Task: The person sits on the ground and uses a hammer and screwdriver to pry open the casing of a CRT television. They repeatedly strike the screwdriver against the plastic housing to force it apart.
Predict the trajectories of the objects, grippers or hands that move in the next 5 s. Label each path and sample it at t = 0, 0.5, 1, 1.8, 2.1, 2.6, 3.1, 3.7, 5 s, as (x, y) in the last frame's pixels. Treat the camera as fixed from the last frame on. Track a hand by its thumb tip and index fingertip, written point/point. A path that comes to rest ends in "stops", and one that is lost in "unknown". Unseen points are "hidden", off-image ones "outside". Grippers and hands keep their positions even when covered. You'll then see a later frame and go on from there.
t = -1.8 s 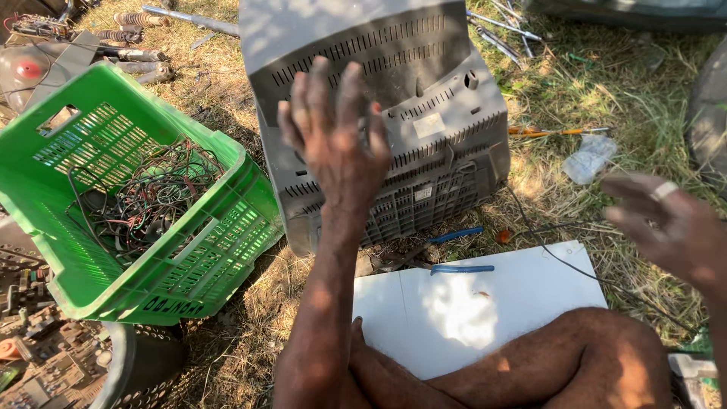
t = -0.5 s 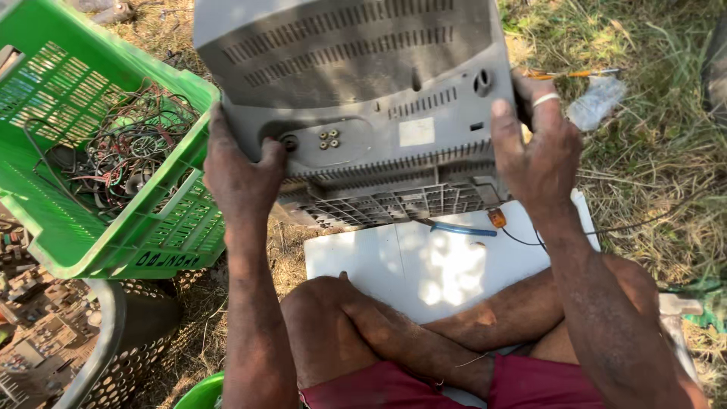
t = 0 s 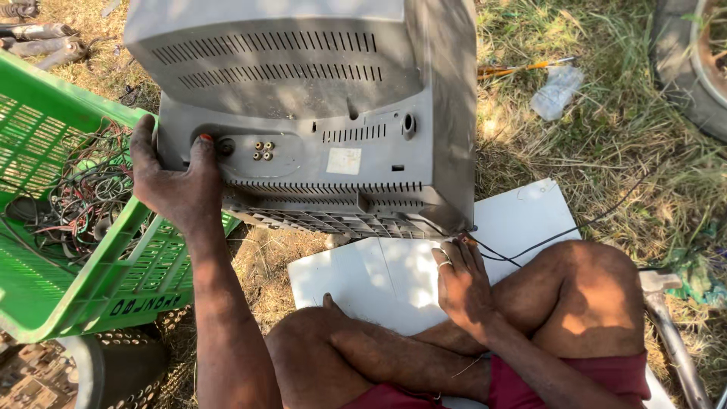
grey CRT television: (312, 102) (323, 97) (314, 104) (317, 84) (307, 91) (331, 95) (324, 134) stops
blue-handled metal snips: (422, 234) (430, 238) (493, 286) (565, 214) stops
green-handled screwdriver with yellow shaft: (517, 68) (517, 68) (517, 68) (517, 68) (524, 63) (659, 75) (699, 215) (652, 277) (556, 226)
orange-handled screwdriver: (488, 73) (488, 73) (488, 73) (488, 73) (498, 81) (545, 125) (619, 194) hidden hidden
left hand: (204, 138)/(151, 117) (211, 132)/(147, 117) (200, 166)/(156, 150) (450, 229)/(410, 192) (441, 228)/(403, 191) (475, 225)/(435, 195) (431, 259)/(431, 240) (503, 297)/(502, 285) (467, 243)/(470, 241)
right hand: (443, 266)/(438, 248) (450, 251)/(447, 246) (576, 277)/(567, 263) (488, 105)/(482, 85) (514, 102)/(507, 98) (636, 89)/(644, 61) (671, 164)/(682, 153) outside/(704, 191) (692, 150)/(647, 169)

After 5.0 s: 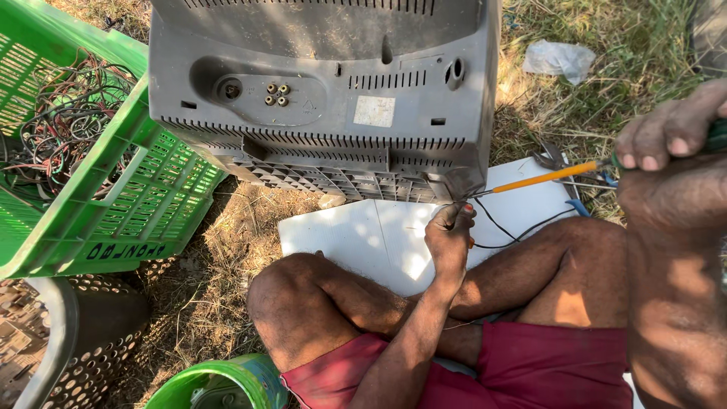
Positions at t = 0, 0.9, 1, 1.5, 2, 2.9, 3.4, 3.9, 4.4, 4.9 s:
grey CRT television: (324, 74) (324, 74) (324, 74) (324, 74) (324, 74) (324, 74) (347, 2) (348, 4) (342, 23) (342, 23)
green-handled screwdriver with yellow shaft: (591, 167) (503, 166) (501, 167) (507, 152) (527, 168) (596, 170) (627, 152) (651, 128) (675, 35) (628, 139)
left hand: (468, 209)/(471, 206) (470, 196)/(468, 189) (465, 198)/(464, 185) (460, 194)/(465, 186) (460, 195)/(464, 184) (470, 179)/(471, 192) (502, 147)/(505, 156) (488, 170)/(485, 156) (597, 108)/(604, 26) (619, 159)/(624, 114)
right hand: outside/(681, 129) (628, 105)/(594, 115) (626, 105)/(594, 108) (610, 81)/(557, 118) (628, 113)/(579, 149) (699, 130)/(617, 147) outside/(669, 150) outside/(689, 136) outside/(643, 6) (582, 152)/(584, 140)

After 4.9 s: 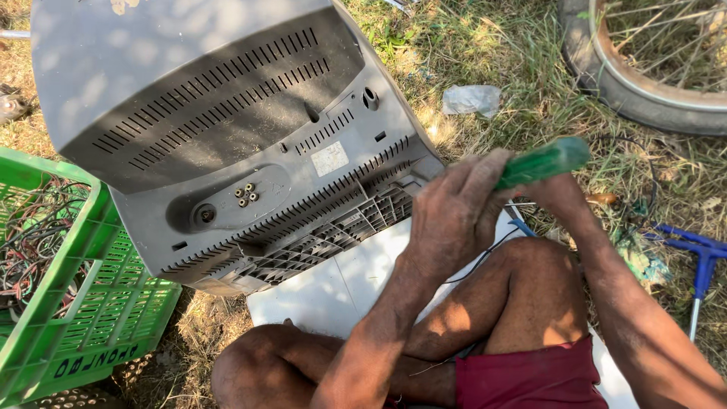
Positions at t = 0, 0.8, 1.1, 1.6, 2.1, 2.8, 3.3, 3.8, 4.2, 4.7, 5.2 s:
green-handled screwdriver with yellow shaft: (500, 182) (448, 244) stops
orange-handled screwdriver: (600, 199) (494, 162) (456, 184) (454, 160) (453, 151) (451, 145) (452, 143) (449, 147) (450, 147) (445, 138) (445, 137)
steel hammer: (611, 297) (611, 297) (611, 297) (611, 297) (611, 297) (608, 288) (607, 284) (649, 215) (635, 136) (656, 106) (663, 77)
left hand: (511, 192)/(502, 156) (456, 193)/(449, 181) (443, 196)/(435, 173) (453, 164)/(462, 139) (459, 162)/(469, 130) (443, 165)/(455, 142) (450, 158)/(459, 135) (448, 158)/(455, 136) (449, 155)/(454, 131) (443, 146)/(450, 126) (442, 148)/(451, 127)
right hand: (507, 177)/(508, 166) (560, 130)/(566, 127) (479, 169)/(477, 162) (453, 186)/(449, 172) (446, 173)/(448, 176) (572, 201)/(569, 202) (586, 291)/(606, 275) (628, 214)/(626, 200) (588, 175)/(598, 150) (592, 161)/(587, 97) (591, 130)/(581, 68)

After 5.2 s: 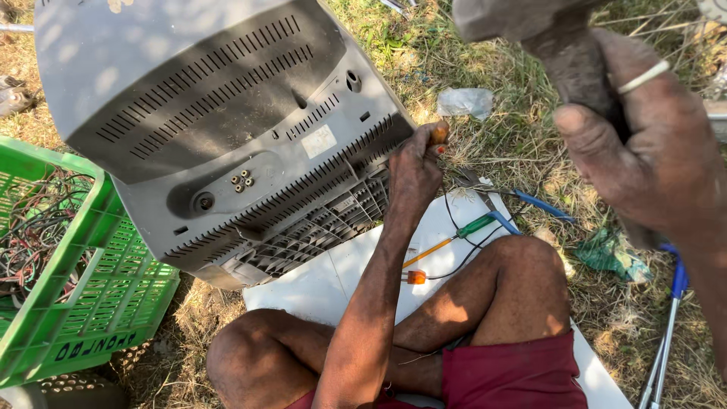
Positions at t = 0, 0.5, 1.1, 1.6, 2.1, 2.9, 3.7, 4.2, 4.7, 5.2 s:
grey CRT television: (233, 125) (233, 125) (224, 126) (228, 155) stops
orange-handled screwdriver: (436, 137) (438, 169) (488, 289) (362, 235) (380, 226) (391, 227) (395, 223) (400, 217) (448, 287) (384, 239)
steel hammer: (585, 85) (553, 135) (550, 195) (494, 249) (471, 267) (455, 255) (458, 257) (549, 210) (526, 243) (511, 263)
left hand: (433, 148)/(442, 128) (440, 176)/(453, 165) (461, 244)/(473, 238) (373, 247)/(382, 229) (389, 236)/(395, 217) (401, 228)/(400, 206) (404, 224)/(406, 203) (405, 224)/(409, 207) (425, 291)/(447, 278) (398, 247)/(399, 226)
right hand: (558, 131)/(554, 74) (545, 166)/(540, 119) (542, 208)/(537, 197) (492, 253)/(487, 238) (471, 270)/(468, 265) (465, 272)/(472, 220) (472, 279)/(476, 225) (493, 253)/(496, 173) (526, 277)/(523, 223) (508, 283)/(499, 242)

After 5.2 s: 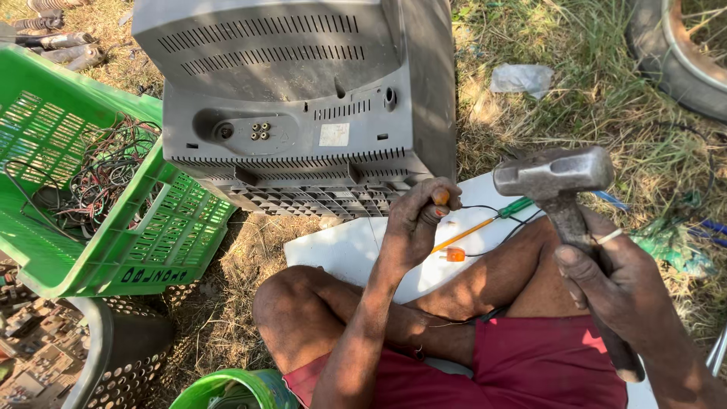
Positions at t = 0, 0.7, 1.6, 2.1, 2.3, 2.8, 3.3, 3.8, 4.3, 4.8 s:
orange-handled screwdriver: (440, 198) (447, 187) (449, 188) (451, 188) (468, 201) (456, 213) (444, 186) stops
steel hammer: (574, 227) (554, 237) (529, 209) (538, 195) (576, 193) (574, 217) (553, 230) (549, 223) (543, 223) (544, 224)
left hand: (453, 206)/(455, 187) (456, 194)/(459, 178) (457, 195)/(460, 179) (460, 198)/(466, 190) (464, 208)/(479, 195) (468, 213)/(470, 210) (454, 199)/(457, 181) (457, 193)/(459, 177) (453, 196)/(457, 174) (451, 197)/(454, 177)
right hand: (563, 253)/(554, 215) (547, 257)/(542, 223) (541, 241)/(543, 191) (538, 222)/(538, 187) (559, 237)/(558, 198) (569, 247)/(566, 208) (547, 250)/(548, 214) (547, 249)/(547, 209) (542, 249)/(542, 205) (544, 253)/(545, 215)

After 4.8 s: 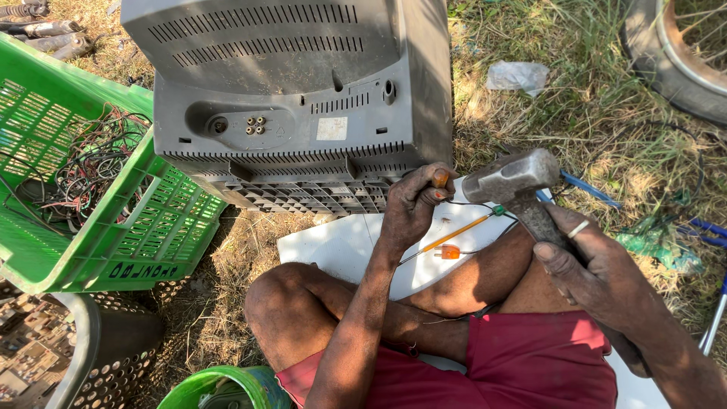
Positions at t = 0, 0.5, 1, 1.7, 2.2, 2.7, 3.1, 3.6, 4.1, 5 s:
orange-handled screwdriver: (440, 180) (444, 180) (441, 191) (445, 188) (435, 184) (444, 186) (446, 179) (449, 179) (479, 238) (383, 171)
steel hammer: (540, 222) (537, 215) (507, 199) (561, 240) (547, 241) (529, 220) (533, 198) (664, 152) (606, 206) (479, 265)
left hand: (448, 193)/(451, 173) (451, 189)/(455, 170) (449, 205)/(456, 197) (461, 196)/(453, 180) (451, 192)/(441, 175) (465, 191)/(460, 175) (465, 188)/(460, 165) (465, 187)/(460, 165) (464, 241)/(478, 245) (382, 161)/(382, 150)
right hand: (540, 251)/(541, 212) (540, 245)/(547, 192) (527, 221)/(513, 186) (570, 264)/(559, 223) (556, 265)/(547, 224) (540, 249)/(539, 210) (545, 230)/(544, 178) (602, 217)/(567, 184) (606, 230)/(591, 216) (473, 276)/(467, 263)

